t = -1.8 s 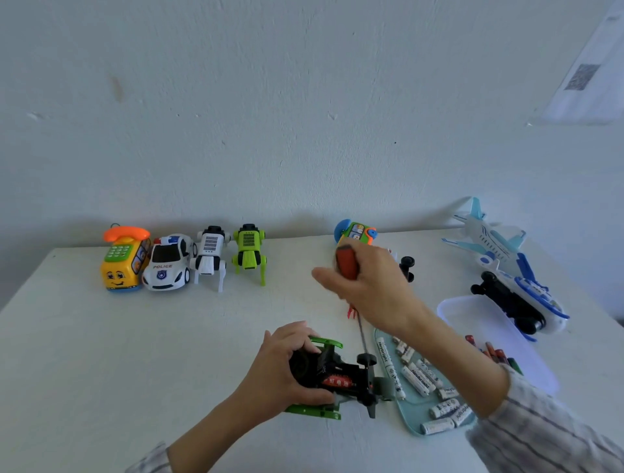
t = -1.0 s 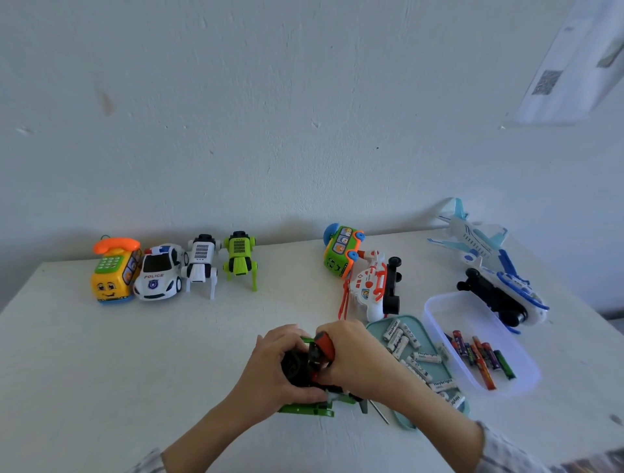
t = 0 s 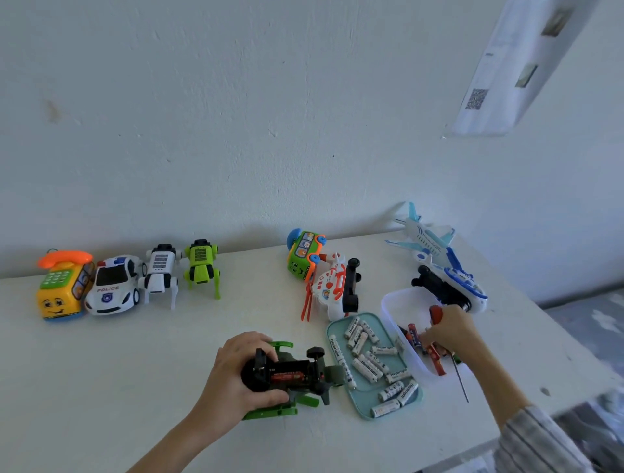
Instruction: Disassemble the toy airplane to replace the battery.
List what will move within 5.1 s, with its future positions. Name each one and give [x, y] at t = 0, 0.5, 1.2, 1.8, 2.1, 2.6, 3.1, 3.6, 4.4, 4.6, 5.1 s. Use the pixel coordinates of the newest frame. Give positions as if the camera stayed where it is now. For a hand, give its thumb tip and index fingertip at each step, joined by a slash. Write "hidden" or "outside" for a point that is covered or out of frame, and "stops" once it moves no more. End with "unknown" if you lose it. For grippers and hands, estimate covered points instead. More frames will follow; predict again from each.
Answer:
green toy helicopter: [291, 377] [290, 381] [288, 382] [286, 375] [285, 371] [286, 369] [284, 372] [288, 371] [280, 372] [277, 372] [289, 373]
red-handled screwdriver: [438, 318] [414, 300] [344, 332] [338, 323] [336, 321] [347, 325] [324, 321] [360, 337] [307, 368] [307, 357] [430, 330]
red AA battery: [289, 376] [289, 379] [289, 380] [289, 374] [289, 369] [288, 368] [289, 369] [285, 363] [289, 367] [335, 359] [423, 342]
right hand: [427, 345]/[442, 332] [388, 277]/[398, 303] [320, 318]/[335, 342] [318, 308]/[333, 334] [315, 305]/[335, 333] [329, 304]/[338, 332] [303, 308]/[325, 335] [354, 316]/[346, 343] [295, 360]/[296, 359] [289, 359]/[297, 362] [435, 348]/[438, 346]

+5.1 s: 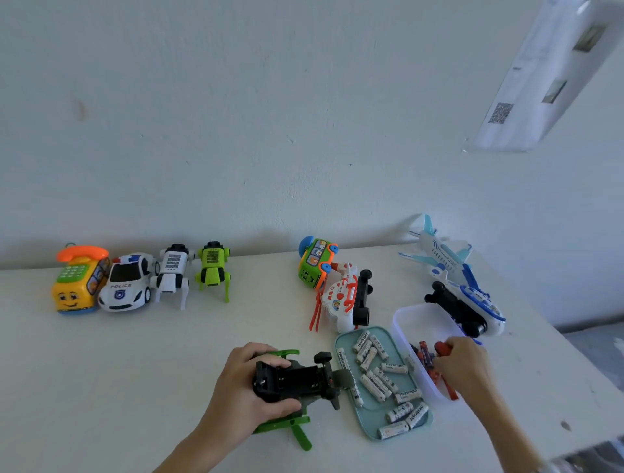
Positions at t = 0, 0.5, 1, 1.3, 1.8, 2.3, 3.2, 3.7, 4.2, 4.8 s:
green toy helicopter: [295, 385] [272, 397] [274, 399] [276, 394] [277, 398] [267, 398] [273, 396] [275, 387] stops
red-handled screwdriver: [444, 350] [314, 339] [291, 341] stops
white AA battery: hidden hidden hidden hidden [369, 361] [283, 389] [274, 393] [277, 387] stops
left hand: [301, 412]/[295, 369] [275, 425]/[272, 372] [276, 426]/[271, 375] [276, 420]/[271, 370] [278, 423]/[275, 381] [279, 421]/[274, 376] [284, 415]/[274, 368] [281, 414]/[275, 369] [279, 409]/[275, 357] [281, 413]/[275, 360]
right hand: [448, 370]/[451, 368] [315, 348]/[299, 335] [326, 354]/[316, 341] [348, 391]/[354, 381] [364, 364]/[360, 360] [278, 392]/[283, 395] [287, 384]/[296, 406] [302, 375]/[303, 395] [383, 392]/[377, 386] [358, 365]/[352, 356]

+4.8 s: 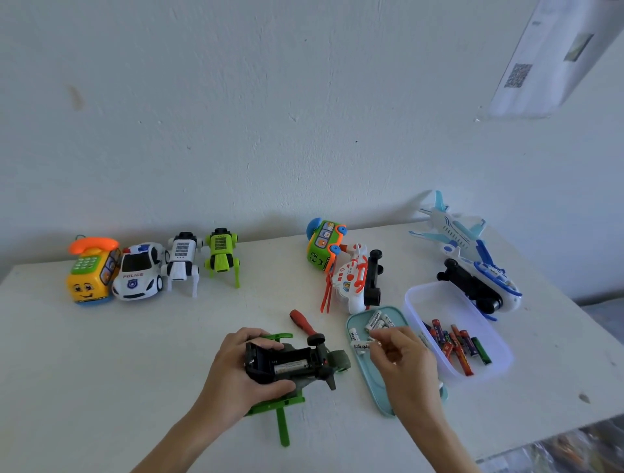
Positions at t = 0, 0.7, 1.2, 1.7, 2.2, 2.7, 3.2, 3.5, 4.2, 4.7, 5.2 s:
green toy helicopter: [291, 367] [280, 372] [279, 374] [292, 369] [291, 367] [292, 367] [274, 372] [270, 368] [270, 367] [272, 369] [292, 366]
white AA battery: [363, 344] [290, 362] [285, 366] [293, 361] [292, 358] [292, 360] hidden hidden hidden [281, 359] [293, 358]
white AA battery: hidden hidden hidden hidden [398, 357] [358, 349] [291, 364] [287, 361] [281, 356] [286, 368] [294, 368]
right hand: [370, 345]/[364, 337] [303, 369]/[307, 379] [304, 373]/[300, 375] [380, 349]/[379, 347] [394, 366]/[386, 347] [356, 354]/[354, 333] [283, 366]/[279, 362] [296, 381]/[277, 373] [286, 369]/[271, 369] [292, 364]/[276, 356] [305, 380]/[311, 327]

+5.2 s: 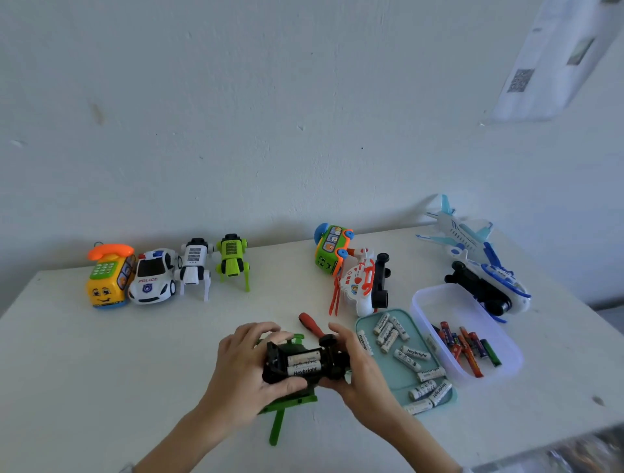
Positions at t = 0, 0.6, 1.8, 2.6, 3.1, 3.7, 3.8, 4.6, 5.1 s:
green toy helicopter: [302, 366] [314, 370] [315, 364] [316, 364] [316, 364] [315, 360] stops
red-handled screwdriver: [311, 325] [311, 325] [309, 319] [362, 293] [355, 299] [337, 318] [338, 309] [346, 294] [346, 293]
left hand: [308, 381]/[295, 338] [320, 384]/[320, 366] [322, 370]/[319, 365] [319, 372]/[317, 362] [320, 371]/[317, 365] [321, 372]/[317, 360] [321, 373]/[318, 361] [321, 362]/[317, 358] [321, 361]/[317, 353]
right hand: [315, 380]/[320, 328] [314, 379]/[325, 325] [319, 332]/[309, 311] [346, 305]/[361, 283] [338, 313]/[354, 290] [316, 329]/[328, 303] [314, 323]/[328, 294] [333, 303]/[348, 279] [328, 303]/[339, 280]

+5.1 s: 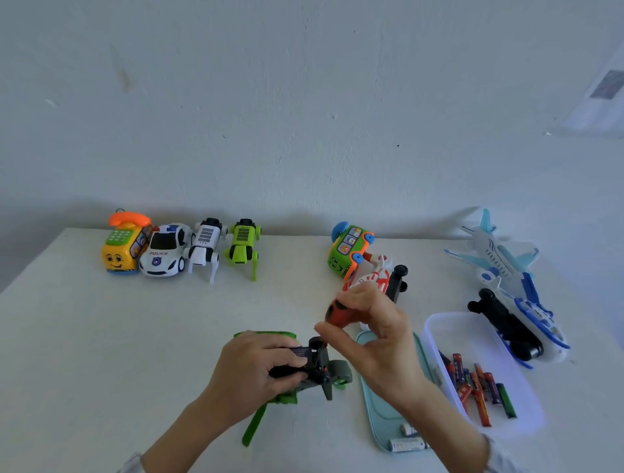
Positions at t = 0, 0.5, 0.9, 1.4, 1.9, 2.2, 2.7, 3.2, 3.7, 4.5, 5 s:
green toy helicopter: [304, 369] [307, 366] [307, 366] [308, 367] [305, 368] [304, 368] [302, 371] [303, 371] [303, 370] [286, 315] [298, 258]
red-handled screwdriver: [341, 313] [326, 315] [331, 298] [334, 300] [330, 318] [328, 306] [323, 326] [327, 336] [334, 325] [383, 317] [324, 257]
left hand: [307, 377]/[305, 365] [308, 371]/[304, 358] [310, 370]/[306, 355] [308, 372]/[304, 360] [308, 374]/[306, 362] [308, 377]/[305, 365] [307, 381]/[306, 370] [307, 383]/[306, 372] [308, 380]/[305, 369] [268, 290]/[261, 291] [281, 251]/[298, 255]
right hand: [319, 322]/[335, 299] [323, 327]/[319, 299] [323, 317]/[325, 285] [325, 323]/[328, 292] [326, 332]/[324, 303] [321, 325]/[322, 291] [318, 344]/[316, 313] [321, 349]/[322, 321] [317, 338]/[328, 314] [364, 278]/[364, 285] [287, 268]/[328, 231]

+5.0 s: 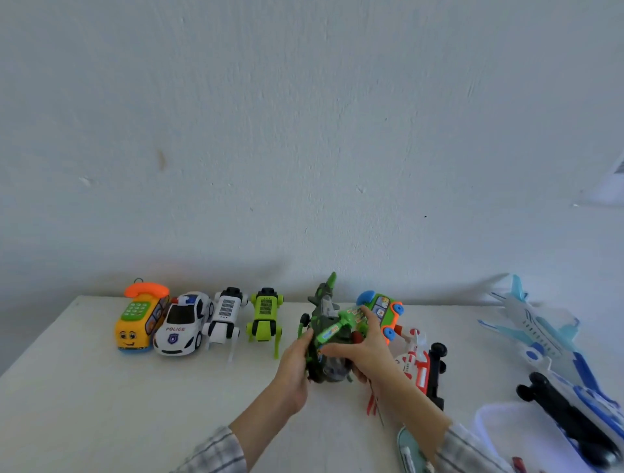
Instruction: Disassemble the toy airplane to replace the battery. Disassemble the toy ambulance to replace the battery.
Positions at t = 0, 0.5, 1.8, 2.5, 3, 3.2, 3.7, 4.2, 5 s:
green toy helicopter: [330, 339] [317, 320] [317, 327] stops
red-handled screwdriver: [358, 339] [340, 326] [429, 353] [408, 456] [379, 463] [377, 444] [384, 422] [428, 416] [456, 455]
green and orange toy phone car: [380, 314] [380, 314] [396, 362] [351, 449] [326, 430] [323, 444] [335, 457] [365, 461] [380, 470]
left hand: [310, 330]/[327, 334] [307, 338]/[298, 322] [318, 419]/[310, 366] outside/[330, 394] [313, 416]/[312, 399] [305, 420]/[315, 400] [333, 426]/[328, 403] outside/[367, 420] outside/[375, 444]
right hand: [321, 354]/[358, 306] [303, 330]/[348, 291] [388, 337]/[404, 322] [371, 423]/[373, 446] [344, 471]/[360, 448] [348, 452]/[363, 443] [353, 419]/[373, 424] [403, 399]/[423, 430] [443, 421]/[447, 451]

